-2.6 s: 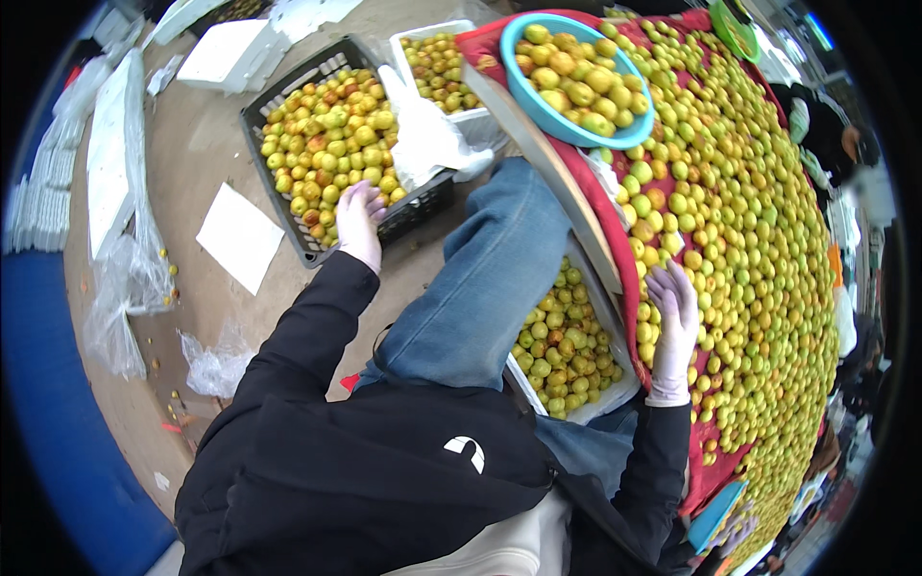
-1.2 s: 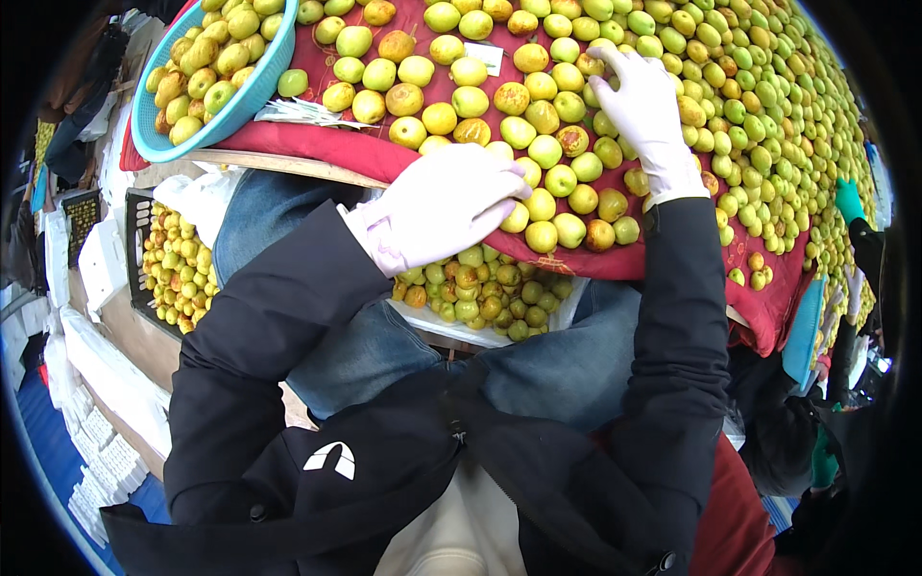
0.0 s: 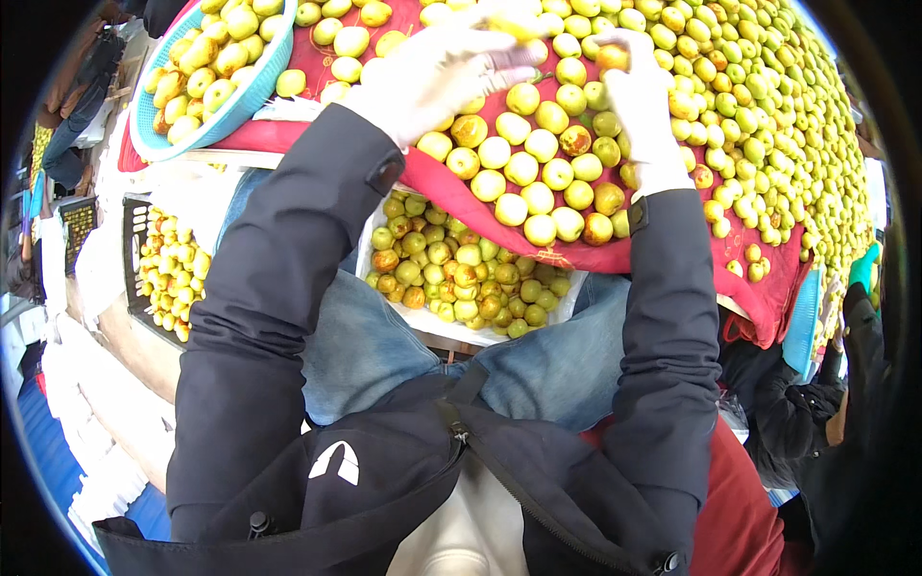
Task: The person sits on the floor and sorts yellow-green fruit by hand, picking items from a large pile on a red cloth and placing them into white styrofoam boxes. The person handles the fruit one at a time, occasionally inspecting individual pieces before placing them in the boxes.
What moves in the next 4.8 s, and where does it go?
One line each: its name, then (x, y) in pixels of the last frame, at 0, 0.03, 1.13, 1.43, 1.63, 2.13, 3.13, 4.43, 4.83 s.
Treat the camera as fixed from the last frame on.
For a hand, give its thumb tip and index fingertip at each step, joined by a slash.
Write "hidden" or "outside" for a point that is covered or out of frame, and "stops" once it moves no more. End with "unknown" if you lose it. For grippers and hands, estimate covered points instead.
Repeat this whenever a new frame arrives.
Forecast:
orange-yellow jujube: (612, 58) (622, 55) hidden hidden hidden (599, 79) (529, 134) hidden hidden
yellow-green jujube: (523, 98) (523, 98) (523, 98) (523, 98) (506, 102) (472, 113) (486, 160) hidden hidden
yellow-green jujube: (571, 72) (571, 72) (571, 72) (571, 72) (522, 101) (518, 83) (534, 114) hidden hidden
left hand: (524, 54)/(519, 25) (513, 42)/(508, 17) (131, 241)/(108, 218) (347, 114)/(360, 74) (516, 110)/(522, 86) (495, 60)/(516, 61) (518, 89)/(548, 106) (222, 7)/outside outside
right hand: (614, 73)/(604, 40) (616, 71)/(610, 39) (571, 65)/(570, 48) (562, 62)/(567, 45) (558, 59)/(565, 47) (599, 33)/(576, 28) (546, 117)/(547, 59) (525, 195)/(512, 152) (523, 196)/(507, 159)

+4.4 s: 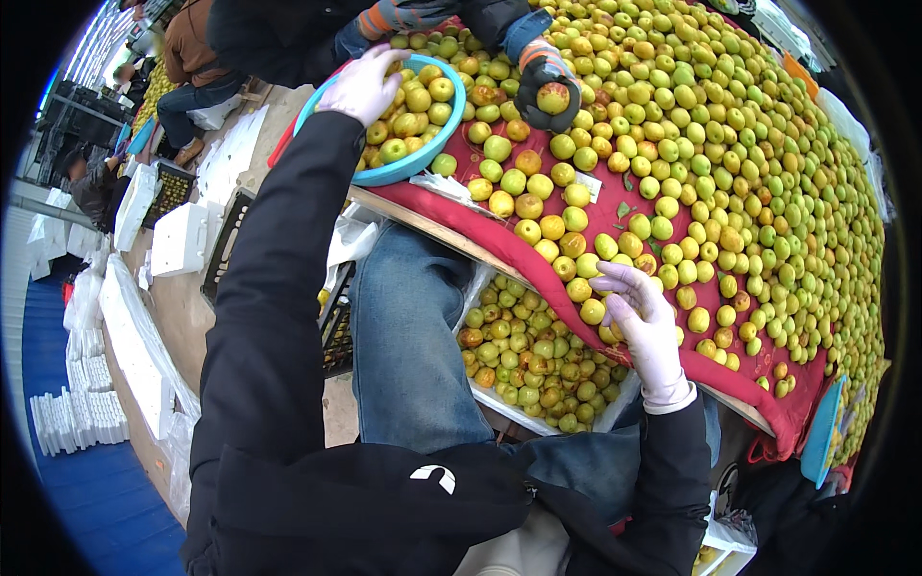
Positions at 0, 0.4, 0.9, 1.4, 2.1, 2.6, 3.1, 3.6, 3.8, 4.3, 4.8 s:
orange-brown mottled jujube: hidden hidden (632, 307) (591, 191) (580, 206) (477, 93) hidden hidden hidden hidden hidden
left hand: (399, 74)/(403, 55) (474, 86)/(487, 77) (623, 280)/(638, 296) (575, 169)/(571, 133) (569, 186)/(571, 160) (459, 84)/(493, 90) (464, 122)/(507, 123) (552, 163)/(572, 160) (538, 160)/(561, 156) (567, 182)/(579, 178) (597, 263)/(609, 253)
right hand: (607, 298)/(602, 265) (605, 299)/(598, 270) (602, 303)/(626, 249) (624, 285)/(635, 243) (604, 305)/(606, 266) (601, 310)/(601, 272) (592, 322)/(588, 285) (590, 334)/(594, 282) (573, 342)/(576, 295) (590, 261)/(597, 221) (697, 256)/(713, 227)

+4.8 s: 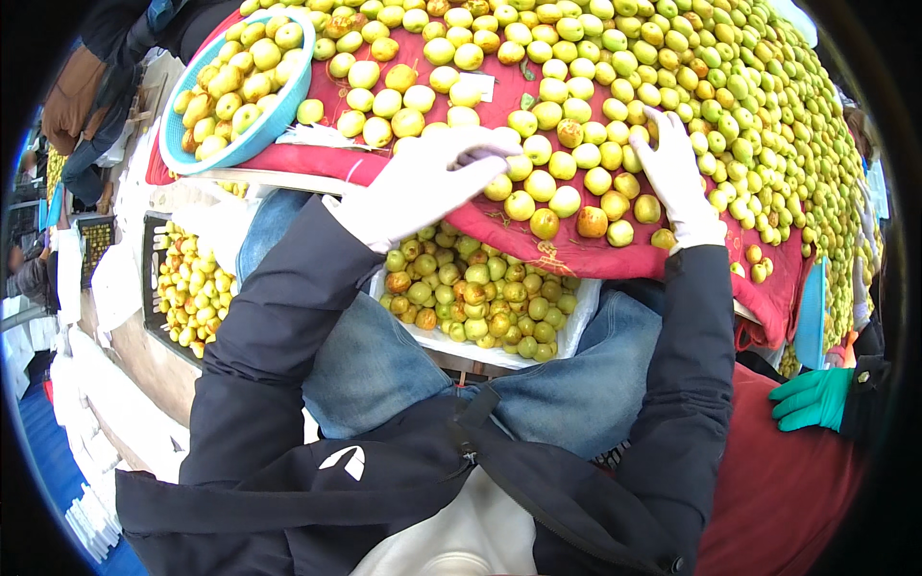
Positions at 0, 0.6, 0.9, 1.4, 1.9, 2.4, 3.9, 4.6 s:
large yellow jujube: hidden hidden hidden (434, 139) (434, 139) (430, 126) (499, 170) (216, 64)
left hand: (500, 167)/(515, 153) (517, 218)/(522, 203) (514, 241)/(517, 238) (505, 241)/(518, 232) (490, 220)/(511, 198) (429, 127)/(431, 112) (521, 121)/(546, 140) (199, 68)/(217, 39)
right hand: (631, 140)/(644, 107) (555, 113)/(587, 77) (484, 185)/(462, 145) (644, 171)/(650, 132) (616, 147)/(602, 129) (557, 157)/(551, 122) (551, 164)/(545, 110) (637, 156)/(644, 115)

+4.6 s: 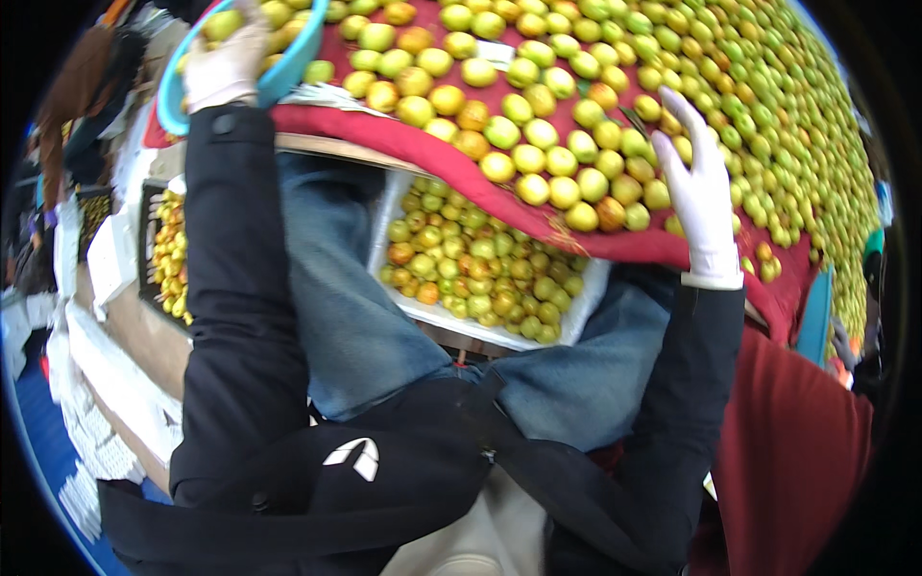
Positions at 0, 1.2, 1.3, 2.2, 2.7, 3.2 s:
yellow jujube with red patch: hidden (653, 98) (649, 101) (611, 90) (561, 111) (548, 118)
left hand: (204, 30)/(224, 1) (410, 10)/(444, 11) (418, 11)/(454, 12) (524, 69)/(519, 27) (558, 143)/(563, 78) (549, 150)/(559, 97)
right hand: (658, 138)/(667, 98) (649, 110)/(646, 85) (641, 109)/(642, 87) (639, 69)/(579, 56) (596, 87)/(538, 77) (559, 107)/(528, 95)

